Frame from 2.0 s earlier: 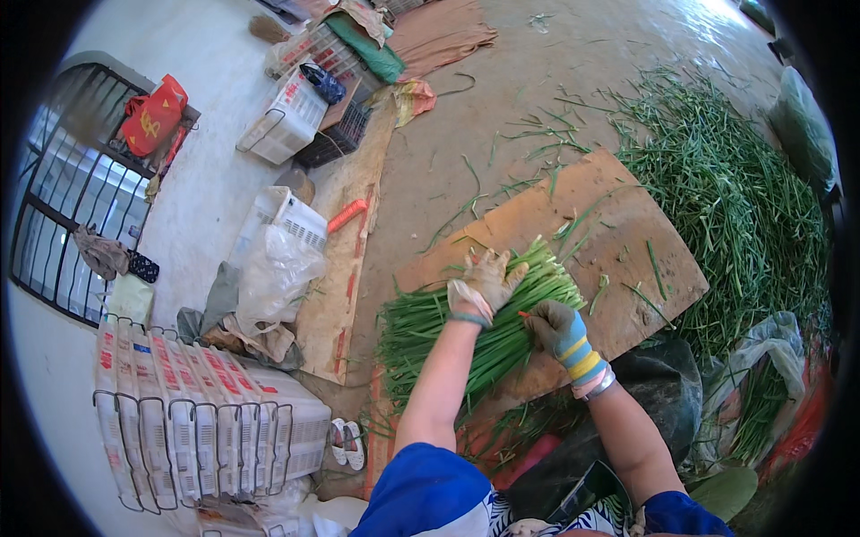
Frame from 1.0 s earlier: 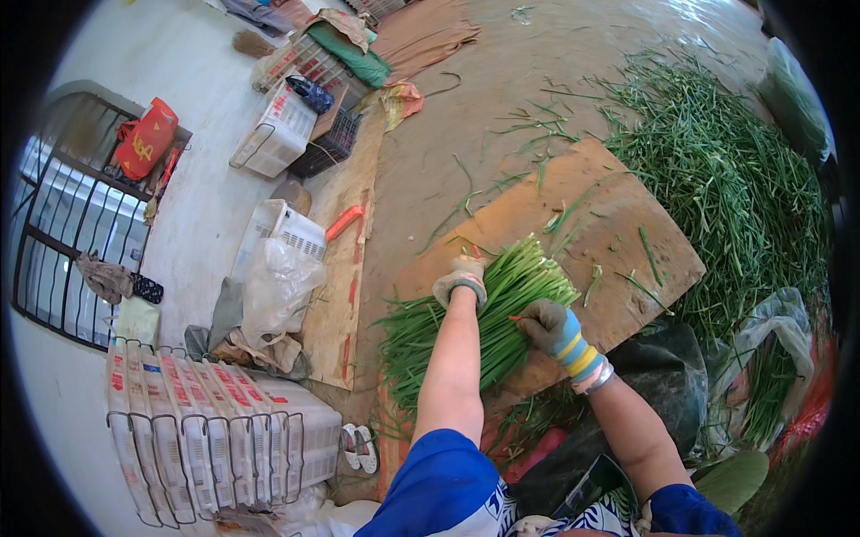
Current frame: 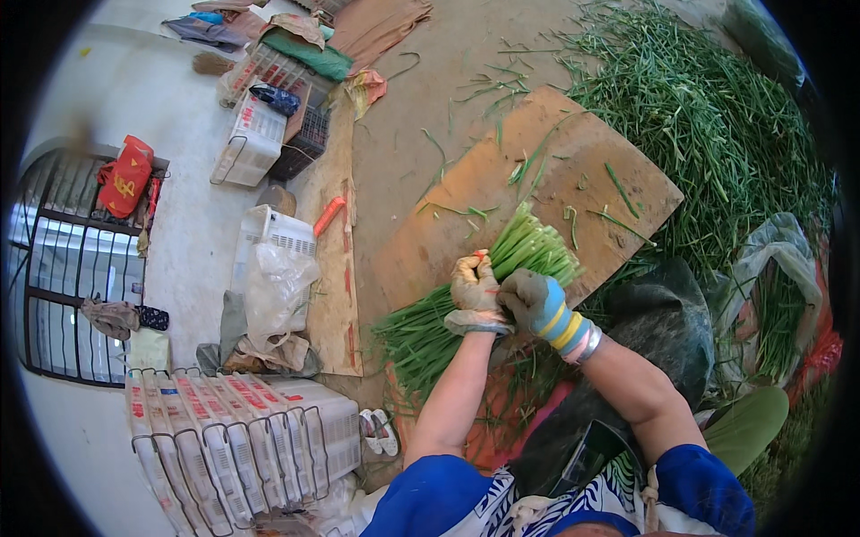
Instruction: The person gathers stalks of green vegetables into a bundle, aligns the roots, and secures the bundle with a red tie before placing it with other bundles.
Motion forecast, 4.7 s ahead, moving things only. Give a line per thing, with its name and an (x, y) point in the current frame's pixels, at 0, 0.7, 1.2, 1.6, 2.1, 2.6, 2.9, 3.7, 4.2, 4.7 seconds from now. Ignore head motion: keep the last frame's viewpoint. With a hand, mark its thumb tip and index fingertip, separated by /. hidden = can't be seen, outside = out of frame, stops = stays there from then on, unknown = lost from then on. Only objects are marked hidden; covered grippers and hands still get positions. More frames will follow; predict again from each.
bundle of green stalks: (484, 293) (497, 294) (492, 293) (501, 285) (506, 276) (499, 283) (486, 299) (475, 311) (368, 277) (446, 264)
red tie: (484, 255) (494, 252) (494, 253) hidden hidden hidden (512, 296) (524, 303) hidden hidden
left hand: (482, 260)/(479, 261) (497, 255)/(495, 245) (493, 264)/(494, 251) (474, 250)/(477, 244) (484, 269)/(475, 259) (538, 311)/(495, 251) (526, 304)/(476, 253) (501, 315)/(525, 303) (448, 321)/(437, 293) (484, 329)/(468, 299)
right hand: (500, 295)/(505, 292) (507, 257)/(510, 255) (496, 261)/(503, 259) (480, 269)/(477, 257) (473, 276)/(470, 231) (499, 254)/(497, 247) (519, 332)/(518, 328) (483, 291)/(503, 266) (475, 343)/(455, 261) (515, 322)/(500, 275)

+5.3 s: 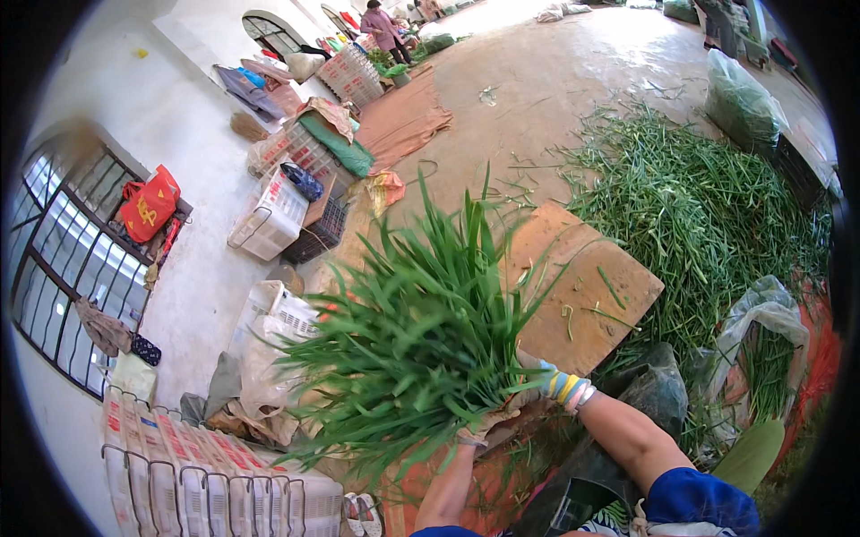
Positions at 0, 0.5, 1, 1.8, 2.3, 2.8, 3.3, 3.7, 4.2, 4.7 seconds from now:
bundle of green stalks: (430, 342) (485, 317) (539, 348) (533, 348) (536, 343) (548, 337) (574, 334) (574, 344) (558, 342) (557, 371)
red tie: hidden (480, 411) (501, 384) (488, 372) (498, 364) (510, 374) (502, 355) (512, 358) (536, 388) (563, 422)
left hand: (503, 413)/(485, 385) (499, 424)/(461, 373) (516, 428)/(470, 362) (465, 396)/(464, 381) (474, 412)/(471, 412) (524, 406)/(490, 355) (527, 401)/(515, 388) (538, 422)/(527, 372) (521, 400)/(521, 374) (532, 394)/(573, 367)
right hand: (505, 412)/(492, 353) (497, 421)/(482, 391) (530, 391)/(529, 375) (499, 380)/(497, 371) (503, 373)/(503, 379) (516, 385)/(515, 390) (494, 362)/(496, 368) (511, 365)/(513, 370) (487, 377)/(489, 370) (692, 359)/(685, 348)

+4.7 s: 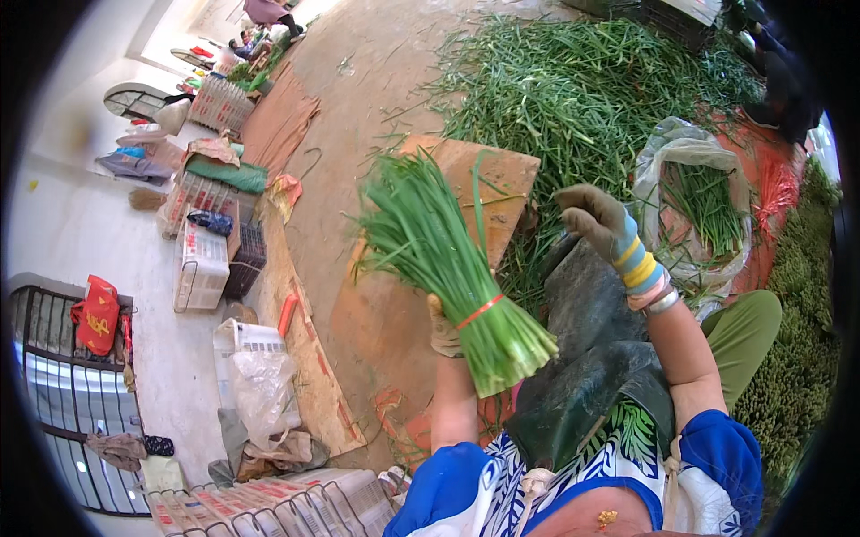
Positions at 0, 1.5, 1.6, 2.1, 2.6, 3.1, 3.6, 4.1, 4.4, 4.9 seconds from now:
bundle of green stalks: (450, 268) (645, 216) (625, 209) (628, 208) (639, 221) (642, 234) (693, 236) hidden hidden hidden
red tie: (480, 311) (648, 296) (635, 287) (631, 277) (620, 304) (628, 304) (669, 272) hidden (784, 425) (730, 481)
left hand: (433, 296)/(468, 261) (650, 252)/(653, 222) (640, 245)/(642, 218) (602, 231)/(648, 223) (600, 245)/(643, 248) (604, 244)/(638, 247) (664, 218)/(683, 227) unknown
right hand: (572, 205)/(563, 199) (742, 72)/(727, 61) (746, 95)/(740, 79) (718, 193)/(711, 175) (697, 157)/(689, 133) (760, 164)/(758, 156) (702, 288)/(718, 238) unknown

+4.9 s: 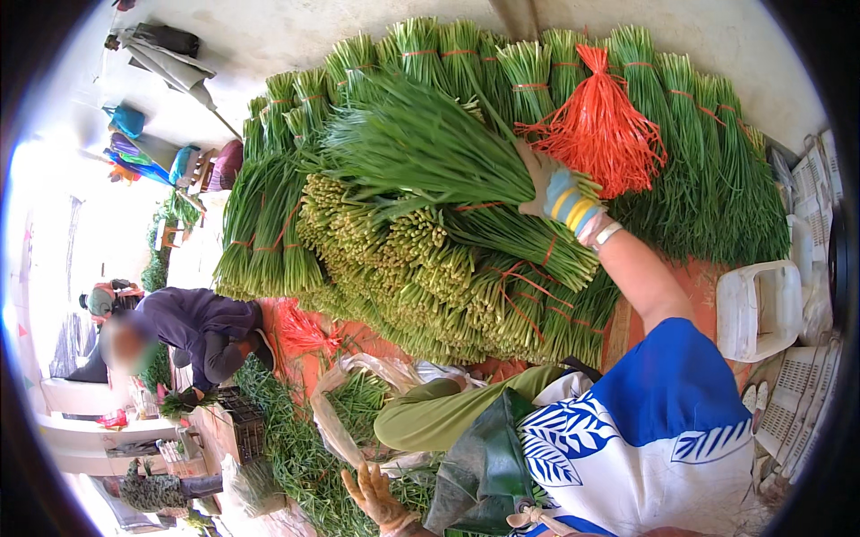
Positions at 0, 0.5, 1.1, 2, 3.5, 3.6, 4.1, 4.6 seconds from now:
bundle of green stalks: (457, 158) (492, 186) (484, 183) stops
red tie: (491, 294) (549, 204) (545, 199) stops
bunch of red ties: (601, 128) (601, 128) (601, 128) (580, 139) (604, 29) (622, 42) (595, 112) (595, 112)
red tie: hidden hidden hidden hidden (581, 205) (581, 205) (581, 205) (632, 222)
left hand: (358, 481)/(344, 470) (365, 450)/(358, 434) (341, 497)/(337, 482) outside/(383, 536) outside outside outside (385, 528)/(385, 524)
right hand: (526, 208)/(523, 142) (552, 223)/(544, 171) (592, 163)/(590, 169) (572, 109)/(614, 94) outside outside (587, 175)/(609, 174) (658, 178)/(654, 183)

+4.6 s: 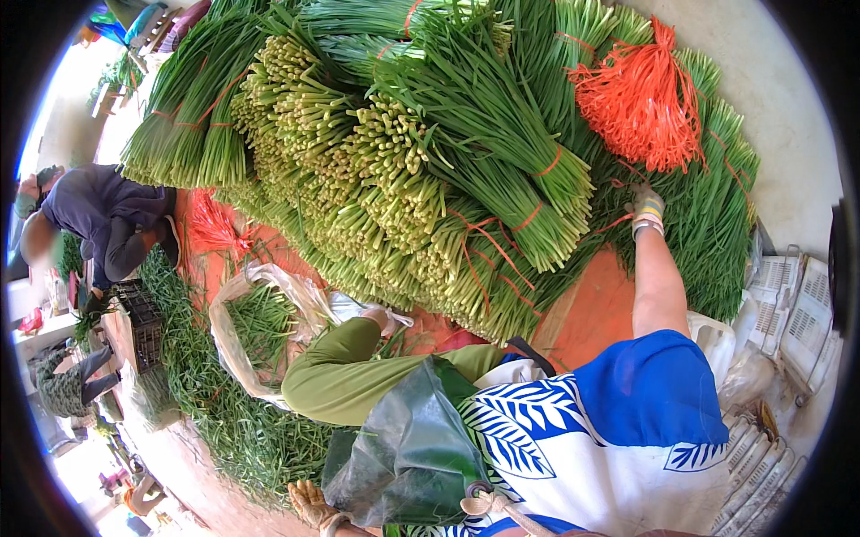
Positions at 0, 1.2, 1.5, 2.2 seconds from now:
red tie: (615, 223) (372, 318) (303, 420) (257, 387)
red tie: hidden (462, 234) (436, 312) outside
left hand: (290, 491)/(288, 483) (321, 383)/(294, 348) (432, 320)/(393, 267) (264, 426)/(277, 402)
right hand: (639, 181)/(631, 184) (477, 255)/(479, 263) (455, 336)/(451, 336) (674, 4)/(660, 18)

